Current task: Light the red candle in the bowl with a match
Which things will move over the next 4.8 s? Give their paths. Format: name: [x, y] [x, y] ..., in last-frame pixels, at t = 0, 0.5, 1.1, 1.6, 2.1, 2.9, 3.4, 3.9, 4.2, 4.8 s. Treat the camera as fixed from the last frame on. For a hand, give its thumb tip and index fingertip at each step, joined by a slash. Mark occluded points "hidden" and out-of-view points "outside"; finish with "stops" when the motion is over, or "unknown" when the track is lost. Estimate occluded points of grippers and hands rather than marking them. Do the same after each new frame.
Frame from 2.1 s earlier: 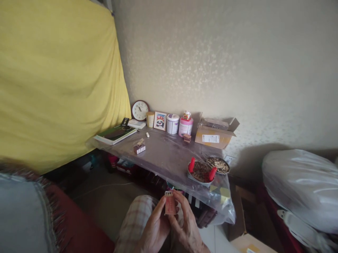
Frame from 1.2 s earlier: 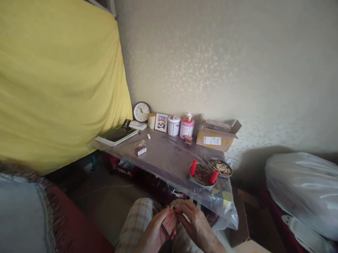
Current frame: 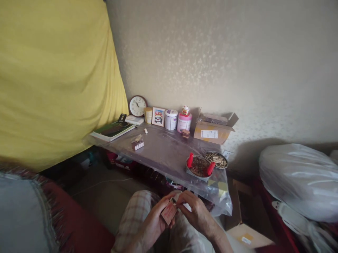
small reddish matchbox: [170, 212] [167, 208] [164, 205] [162, 205] [169, 197] [179, 193] [180, 193] stops
wooden matchstick: [175, 203] [179, 196] [178, 196] [177, 197] [171, 202] [194, 188] [188, 194] [187, 195] [186, 196] [187, 191]
left hand: [169, 199]/[175, 196] [166, 196]/[173, 193] [164, 193]/[170, 190] [162, 193]/[165, 199] [168, 186]/[171, 190] [176, 193]/[180, 186] [180, 193]/[181, 189] [180, 197]/[181, 188] [179, 195]/[179, 188] [179, 194]/[180, 188]
right hand: [179, 204]/[179, 209] [184, 197]/[178, 197] [181, 197]/[179, 199] [179, 198]/[178, 200] [175, 204]/[173, 206] [195, 193]/[194, 193] [194, 199]/[188, 197] [191, 201]/[190, 197] [190, 201]/[188, 198] [193, 201]/[190, 197]

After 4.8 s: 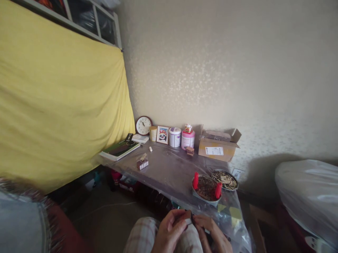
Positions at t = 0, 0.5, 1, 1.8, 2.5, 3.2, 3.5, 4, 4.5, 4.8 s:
small reddish matchbox: [186, 217] [186, 217] [187, 211] [199, 215] [194, 220] [191, 217] [190, 215] stops
wooden matchstick: [193, 217] [192, 218] [196, 213] [222, 205] [238, 200] [228, 191] [226, 188] [225, 186] stops
left hand: [184, 220]/[185, 213] [184, 219]/[185, 213] [185, 213]/[186, 210] [196, 214]/[197, 211] [191, 219]/[190, 217] [189, 216]/[188, 214] [187, 216]/[187, 213] [186, 214]/[185, 212] stops
right hand: [200, 229]/[196, 224] [199, 230]/[197, 225] [206, 225]/[201, 221] [226, 210]/[222, 206] [245, 206]/[244, 206] [235, 195]/[235, 196] [232, 192]/[232, 193] [230, 189]/[230, 192] stops

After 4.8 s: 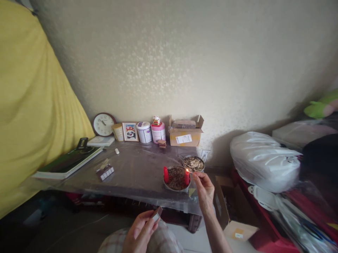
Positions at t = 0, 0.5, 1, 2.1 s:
wooden matchstick: [191, 172] [194, 171] [220, 173] [222, 173]
right hand: [194, 174]/[195, 175] [199, 173]/[200, 175] [231, 172]/[231, 175] [227, 175]/[227, 174]

